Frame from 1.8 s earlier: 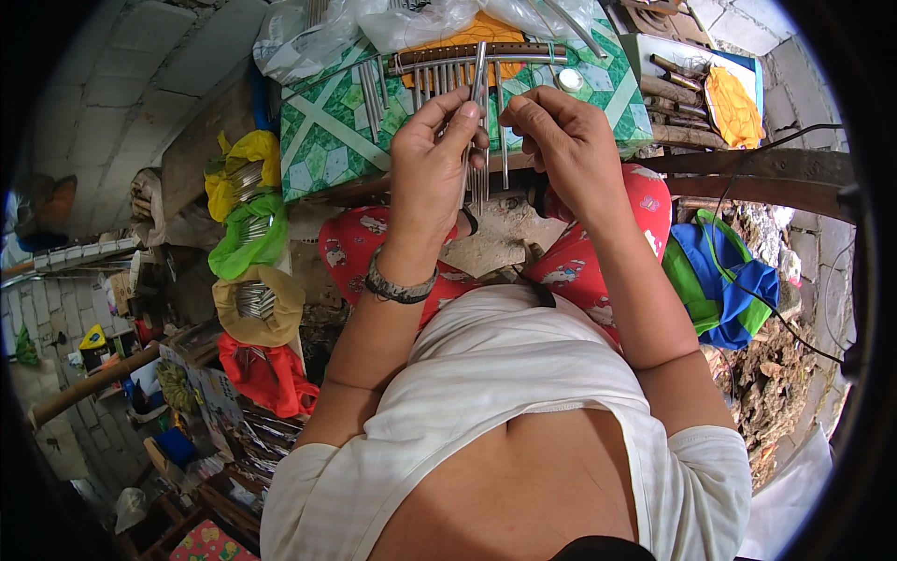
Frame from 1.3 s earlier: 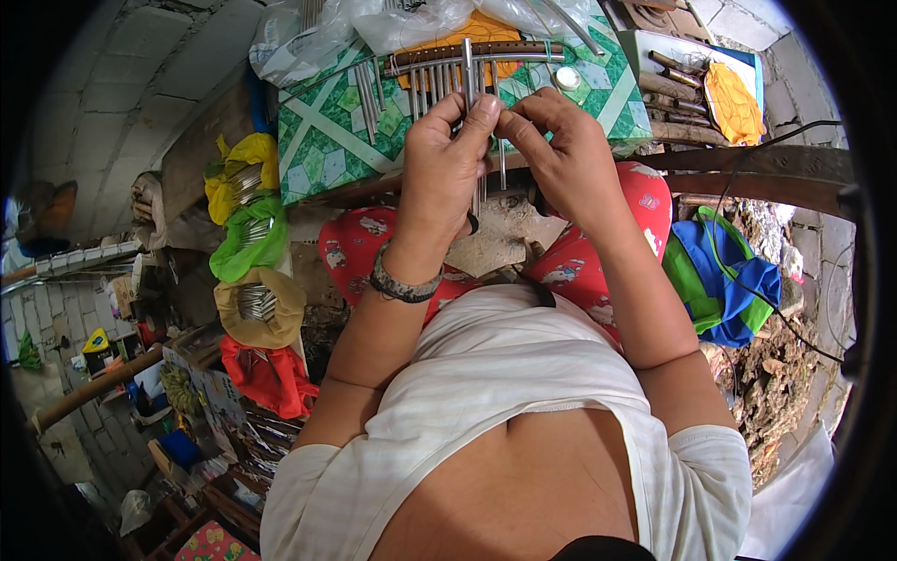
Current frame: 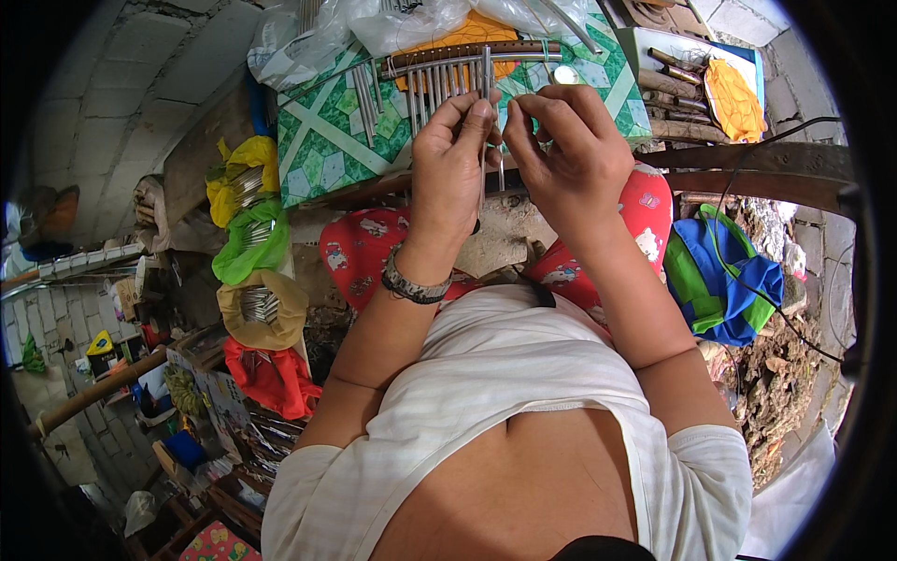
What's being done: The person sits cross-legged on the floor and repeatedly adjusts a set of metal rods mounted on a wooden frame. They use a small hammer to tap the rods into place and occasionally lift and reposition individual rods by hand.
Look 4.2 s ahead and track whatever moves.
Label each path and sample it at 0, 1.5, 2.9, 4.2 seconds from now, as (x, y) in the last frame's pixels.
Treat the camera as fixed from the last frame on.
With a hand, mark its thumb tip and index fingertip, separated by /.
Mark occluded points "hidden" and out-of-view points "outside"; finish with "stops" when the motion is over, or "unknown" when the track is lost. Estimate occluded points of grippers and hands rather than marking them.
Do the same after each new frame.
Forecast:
silver metal tube: (485, 121) (484, 115) (506, 41) (504, 51)
thin dark thread: (505, 101) (506, 92) (519, 38) (531, 121)
left hand: (479, 101)/(494, 93) (479, 98)/(495, 92) (503, 41)/(518, 31) (509, 48)/(514, 32)
right hand: (511, 111)/(520, 100) (516, 101)/(514, 95) (539, 28)/(528, 21) (531, 28)/(524, 24)

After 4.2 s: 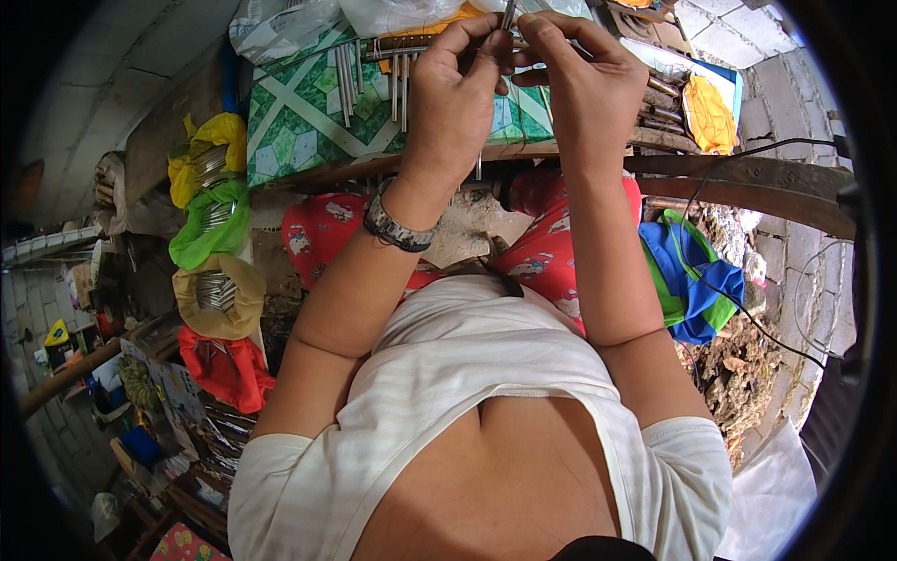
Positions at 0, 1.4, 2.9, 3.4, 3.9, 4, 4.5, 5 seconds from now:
silver metal tube: (502, 42) (514, 75) hidden hidden hidden hidden hidden hidden
thin dark thread: (520, 112) (548, 109) hidden hidden hidden hidden hidden hidden
left hand: (509, 39)/(514, 26) (515, 95)/(510, 74) (498, 93)/(493, 73) (498, 84)/(489, 51) stops
right hand: (534, 24)/(526, 19) (571, 99)/(572, 105) (502, 24)/(509, 22) (500, 21)/(505, 22) (498, 21)/(507, 17) (493, 18)/(500, 11) outside outside

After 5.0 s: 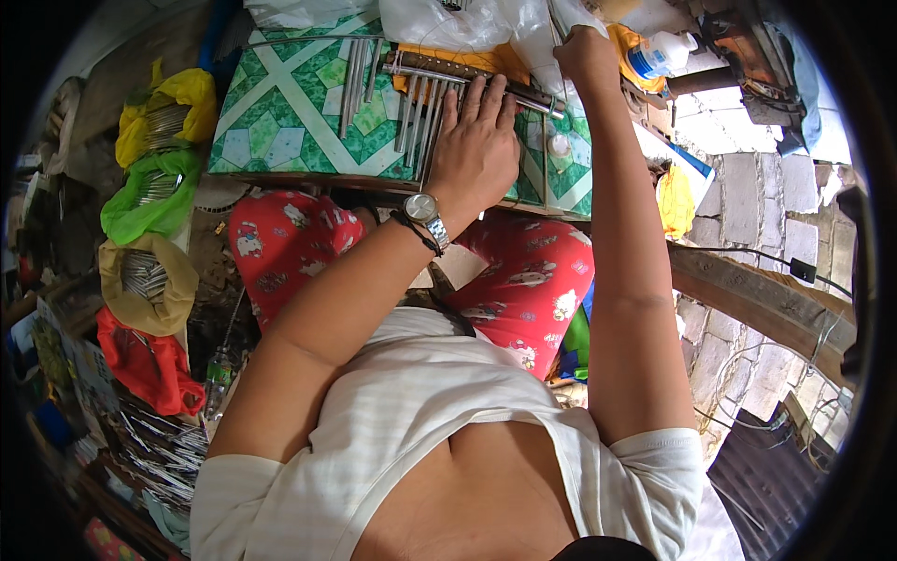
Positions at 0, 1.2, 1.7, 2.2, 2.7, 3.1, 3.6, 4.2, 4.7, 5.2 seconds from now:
thin bamboo stick: hidden (587, 144) (588, 182) (582, 189) (584, 192) (594, 182) (591, 184) (624, 73) (655, 56) (502, 24)
right hand: (566, 46)/(567, 42) (549, 129)/(552, 123) (533, 113)/(534, 107) (531, 112)/(527, 102) (528, 111)/(524, 102) (533, 108)/(533, 101) (530, 108)/(529, 102) (529, 80)/(529, 73) (547, 64)/(544, 58) (529, 47)/(529, 45)

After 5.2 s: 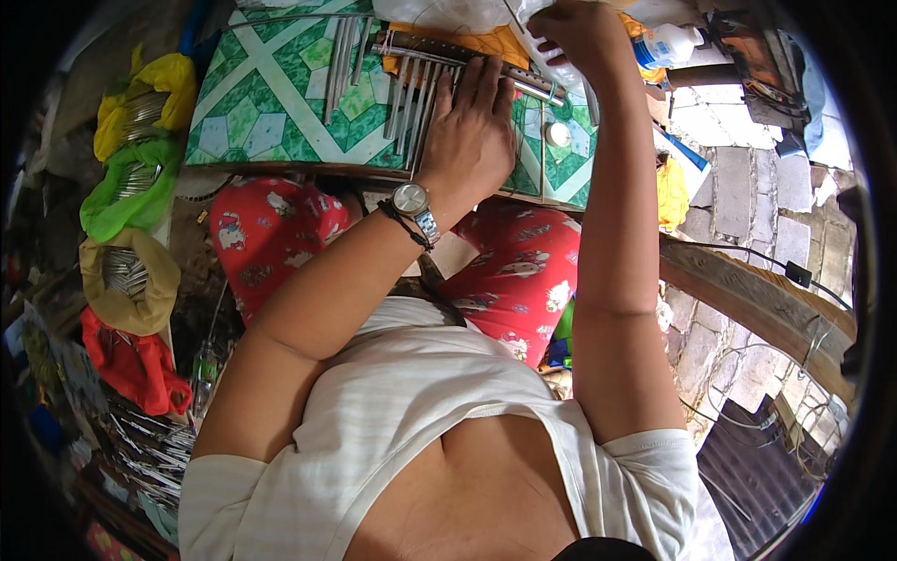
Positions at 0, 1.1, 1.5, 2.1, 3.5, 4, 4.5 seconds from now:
thin bamboo stick: hidden hidden outside outside (677, 164) (663, 144) (674, 150)
right hand: (529, 30)/(530, 29) (542, 177)/(552, 181) (640, 37)/(640, 38) outside (592, 148)/(596, 145) (572, 137)/(577, 133) (583, 128)/(587, 124)

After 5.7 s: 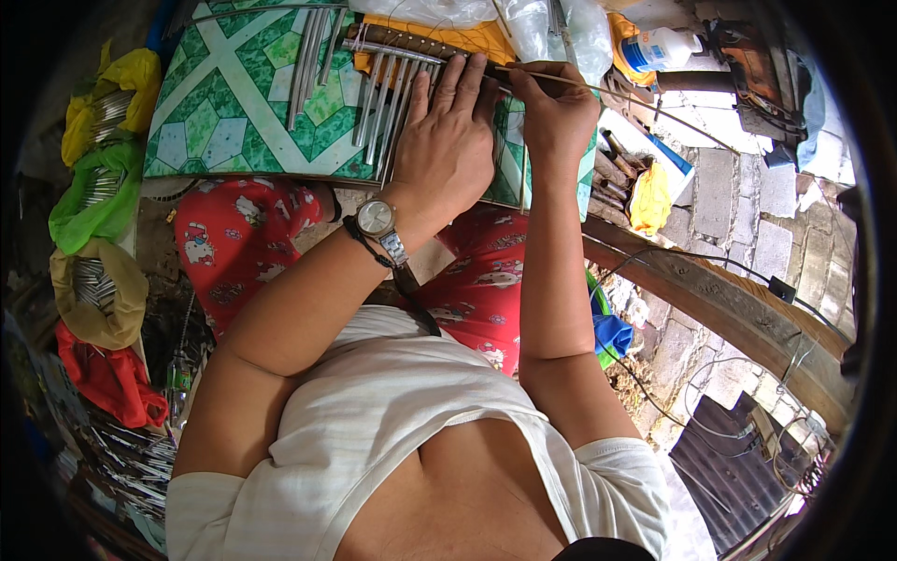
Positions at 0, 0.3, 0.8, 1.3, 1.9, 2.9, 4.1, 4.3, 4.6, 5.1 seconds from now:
thin bamboo stick: (628, 97) (627, 91) (609, 49) (536, 134) hidden hidden hidden hidden hidden hidden
thin dark thread: hidden hidden hidden hidden hidden hidden (479, 181) (475, 174) (479, 196) (488, 222)
left hand: (479, 128)/(490, 85) (483, 131)/(492, 79) (483, 131)/(490, 76) (485, 131)/(492, 73) (482, 128)/(488, 82) (481, 132)/(490, 78) (419, 173)/(422, 142) (410, 182)/(410, 157) (443, 183)/(423, 178) (478, 249)/(464, 252)
right hand: (513, 71)/(520, 70) (511, 67)/(519, 69) (499, 61)/(510, 60) (492, 67)/(502, 66) (548, 45)/(558, 34) (501, 60)/(506, 61) (451, 203)/(462, 197) (447, 184)/(456, 182) (455, 219)/(453, 227) (491, 250)/(488, 227)

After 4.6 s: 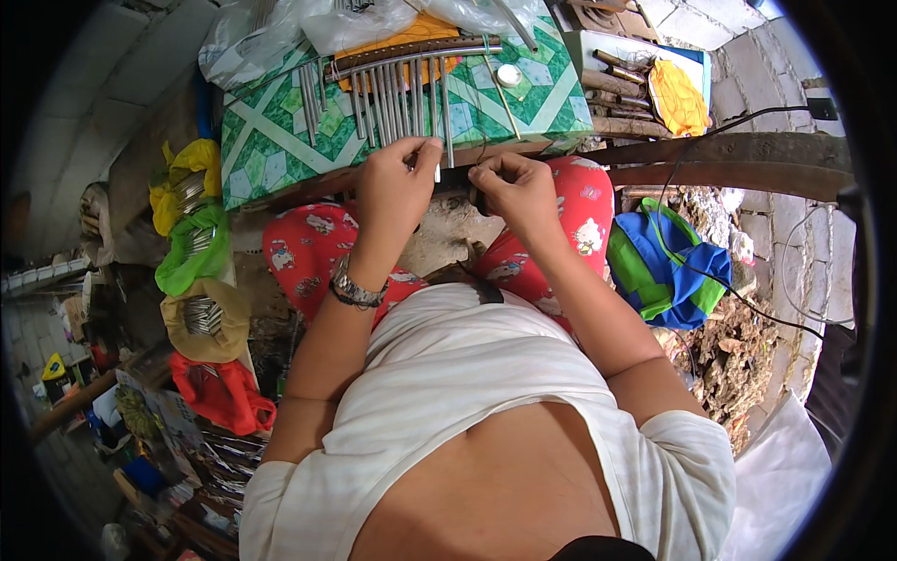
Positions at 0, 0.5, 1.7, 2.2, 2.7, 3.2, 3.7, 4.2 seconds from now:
silver metal tube: (306, 105) (306, 105) (290, 94) (265, 109) (388, 83) (425, 81) stops
thin dark thread: (484, 146) (474, 152) (474, 94) (470, 68) (441, 57) stops
left hand: (438, 142)/(429, 149) (476, 177)/(471, 187) (297, 114)/(285, 102) (271, 101)/(273, 90) (392, 68)/(408, 48) (417, 65)/(436, 51) stops
right hand: (470, 172)/(475, 181) (491, 176)/(469, 153) (499, 111)/(484, 106) (484, 74)/(465, 77) (462, 56)/(447, 62) (465, 55)/(448, 57) (458, 54)/(447, 62) (452, 54)/(447, 60)

